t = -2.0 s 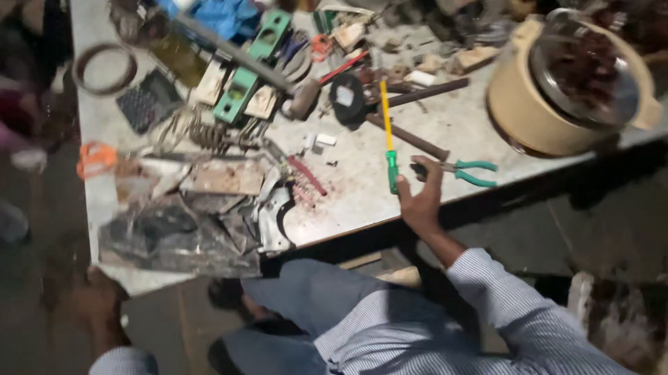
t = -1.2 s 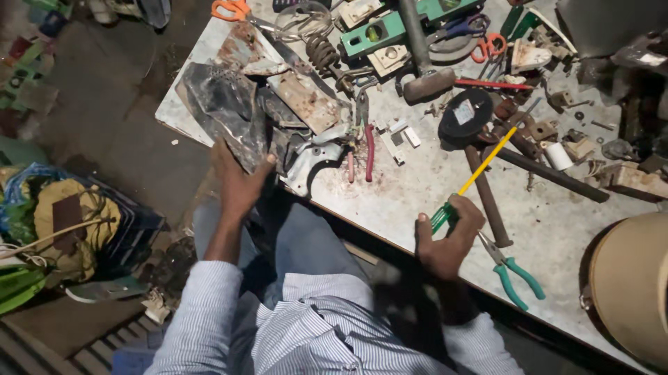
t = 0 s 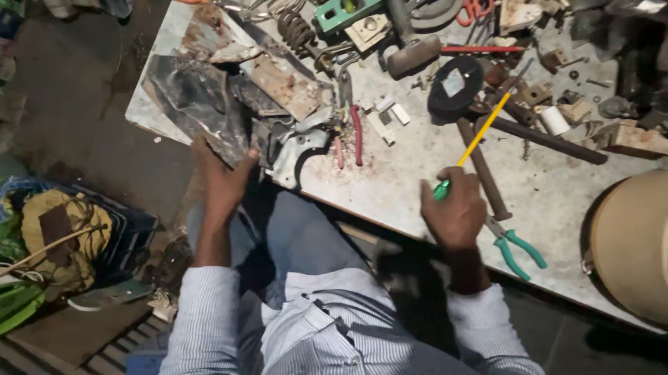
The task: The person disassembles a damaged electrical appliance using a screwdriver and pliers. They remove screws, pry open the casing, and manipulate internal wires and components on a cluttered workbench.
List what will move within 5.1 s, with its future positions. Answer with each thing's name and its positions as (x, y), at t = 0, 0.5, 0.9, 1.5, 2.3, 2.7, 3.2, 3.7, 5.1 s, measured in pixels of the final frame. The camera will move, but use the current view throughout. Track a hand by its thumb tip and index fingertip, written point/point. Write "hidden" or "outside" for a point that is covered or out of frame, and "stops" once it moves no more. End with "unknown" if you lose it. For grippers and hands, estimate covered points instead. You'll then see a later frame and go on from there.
yellow screwdriver with green handle: (477, 141) (428, 178) (401, 197) (382, 199) (363, 210) (360, 207) (367, 217) (430, 197) (453, 151)
crushed rusty metal appliance casing: (240, 99) (249, 99) (264, 104) (266, 108) (261, 113) (260, 105) (267, 97) (260, 104) (260, 104)
left hand: (255, 153)/(203, 129) (237, 123)/(180, 106) (249, 61)/(241, 58) (245, 54)/(238, 64) (233, 54)/(224, 73) (230, 49)/(222, 65) (230, 38)/(222, 51) (189, 117)/(185, 107) (152, 89)/(154, 102)
right hand: (426, 185)/(443, 177) (430, 220)/(439, 204) (429, 247)/(417, 213) (394, 247)/(394, 217) (369, 259)/(374, 245) (365, 255)/(361, 242) (385, 269)/(378, 244) (424, 250)/(434, 232) (452, 191)/(449, 172)

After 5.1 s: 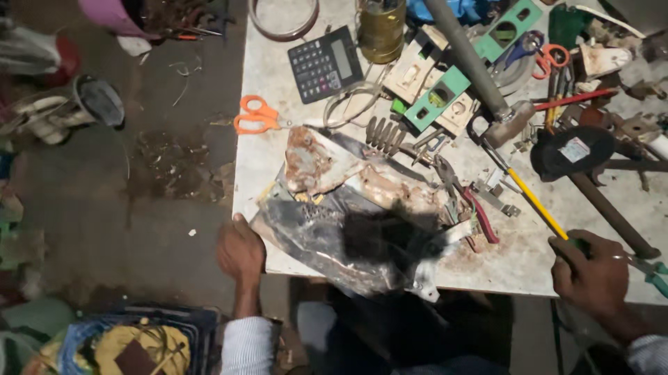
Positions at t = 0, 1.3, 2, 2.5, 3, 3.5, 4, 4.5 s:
yellow screwdriver with green handle: (541, 208) (528, 192) (532, 196) (535, 198) (529, 196) (514, 214) (523, 202) (518, 201)
left hand: (239, 217)/(237, 224) (244, 213)/(247, 223) (246, 211)/(252, 222) (236, 204)/(241, 219) (233, 201)/(236, 211) (231, 194)/(233, 203) (222, 211)/(226, 214) (222, 210)/(224, 210)
right hand: (563, 260)/(555, 240) (562, 238)/(553, 221) (559, 236)/(549, 217) (557, 234)/(546, 215) (552, 241)/(545, 222) (539, 262)/(535, 250) (556, 256)/(556, 243) (550, 248)/(550, 237)

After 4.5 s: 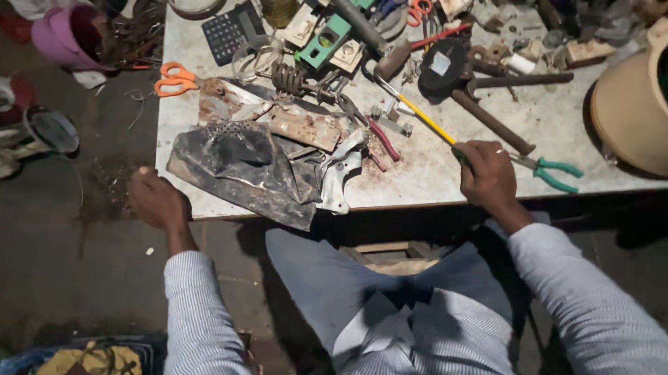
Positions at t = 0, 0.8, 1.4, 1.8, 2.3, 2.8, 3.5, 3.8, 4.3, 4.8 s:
yellow screwdriver with green handle: (430, 124) (422, 112) (455, 109) (485, 117) (503, 118) stops
black round disc with label: (443, 67) (443, 67) (443, 67) (443, 67) (443, 67) (443, 67) (443, 67) (446, 51) (461, 20) (457, 47)
bunch of small white and metal connectors: (395, 112) (395, 112) (395, 112) (395, 112) (384, 117) (379, 104) (388, 86) (391, 78) (399, 67) (410, 74)
left hand: (145, 168)/(151, 173) (152, 164)/(152, 167) (220, 208)/(209, 203) (212, 203)/(197, 195) (193, 185)/(184, 179) (200, 178)/(191, 175) (205, 170)/(196, 169) (206, 170)/(197, 169) (205, 172)/(195, 169) (200, 179)/(188, 175)
right hand: (462, 158)/(457, 145) (460, 156)/(454, 140) (481, 158)/(477, 143) (496, 156)/(494, 142) (389, 130)/(387, 100) (385, 111)/(385, 98) (393, 105)/(386, 89) (397, 95)/(391, 87) (407, 74)/(401, 57) (380, 140)/(378, 115)

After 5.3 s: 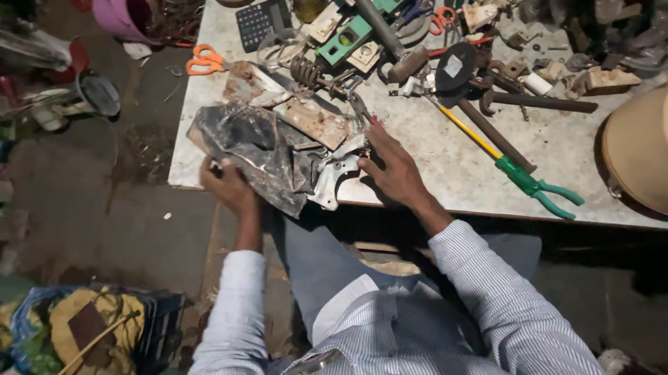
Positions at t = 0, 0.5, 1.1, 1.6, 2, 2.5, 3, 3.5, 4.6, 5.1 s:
crushed rusty metal appliance casing: (280, 141) (279, 141) (294, 175) (297, 171) (296, 169) (277, 189) (316, 180) (331, 175) (328, 166) (333, 175)
left hand: (230, 160)/(213, 158) (225, 156)/(237, 150) (228, 212)/(241, 198) (256, 208)/(273, 196) (290, 209)/(269, 190) (222, 224)/(246, 201) (262, 209)/(285, 196) (283, 199)/(298, 193) (332, 177)/(285, 149) (331, 192)/(299, 151)
right hand: (361, 164)/(367, 131) (361, 174)/(366, 139) (385, 188)/(388, 154) (383, 189)/(388, 157) (372, 211)/(382, 174) (355, 238)/(357, 193) (403, 235)/(409, 193) (414, 230)/(427, 193) (415, 224)/(436, 185) (418, 185)/(427, 156)

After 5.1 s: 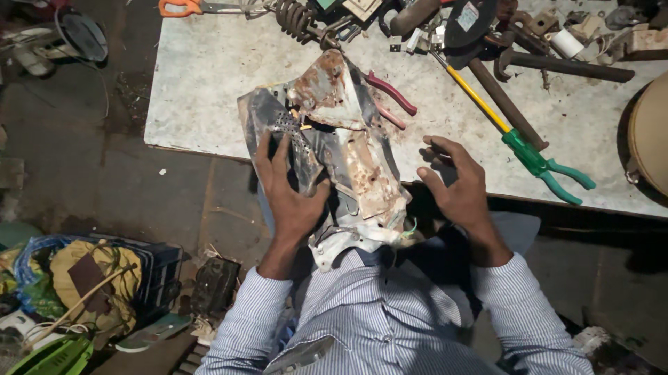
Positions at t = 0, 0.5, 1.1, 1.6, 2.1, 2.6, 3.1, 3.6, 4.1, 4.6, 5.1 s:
yellow screwdriver with green handle: (485, 109) (485, 109) (480, 122) (503, 134) (473, 157) (441, 213) (541, 217) (454, 222) (441, 228) (434, 231) (416, 231)
crushed rusty metal appliance casing: (326, 161) (315, 156) (349, 155) (346, 155) (348, 171) (342, 160) stops
left hand: (324, 179)/(287, 134) (301, 170)/(278, 122) (351, 184)/(311, 143) (349, 188)/(310, 149) (331, 134)/(315, 101) (403, 220)/(393, 174) (427, 271)/(425, 260) (333, 231)/(338, 206) (334, 229)/(337, 205) (341, 235)/(343, 205) (351, 242)/(352, 210)
right hand: (420, 170)/(432, 139) (434, 179)/(444, 154) (507, 161)/(520, 146) (558, 180)/(566, 177) (532, 201)/(540, 190) (464, 255)/(452, 236) (523, 227)/(500, 207) (514, 243)/(488, 212) (509, 251)/(466, 217) (504, 260)/(459, 218) (481, 248)/(432, 214)

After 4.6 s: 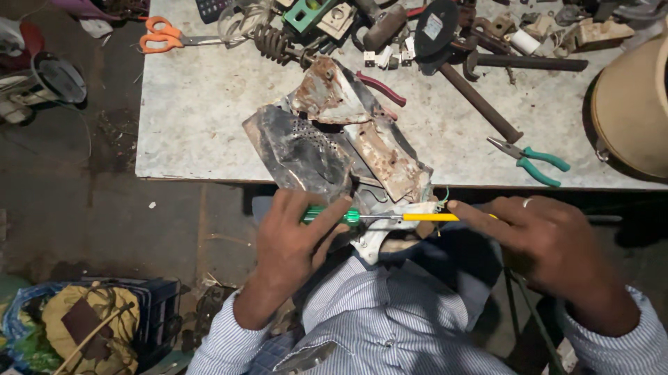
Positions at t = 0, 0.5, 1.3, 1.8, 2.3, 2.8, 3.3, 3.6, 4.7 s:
yellow screwdriver with green handle: (433, 217) (416, 218) (432, 207) (461, 194) (466, 149) (415, 140) (452, 151) (454, 147) (404, 130)
crushed rusty metal appliance casing: (336, 154) (336, 154) (336, 154) (336, 154) (336, 154) (336, 154) (340, 151) (352, 152) (388, 161)
left hand: (345, 229)/(345, 198) (356, 234)/(354, 203) (361, 236)/(359, 202) (377, 241)/(377, 208) (396, 220)/(409, 199) (385, 205)/(375, 146) (318, 159)/(309, 117) (346, 166)/(326, 131) (374, 182)/(343, 145)
right hand: (501, 238)/(456, 202) (478, 229)/(429, 201) (477, 211)/(436, 189) (454, 199)/(451, 182) (445, 194)/(454, 183) (465, 216)/(465, 183) (499, 211)/(506, 190) (505, 199)/(519, 173) (453, 160)/(449, 138)

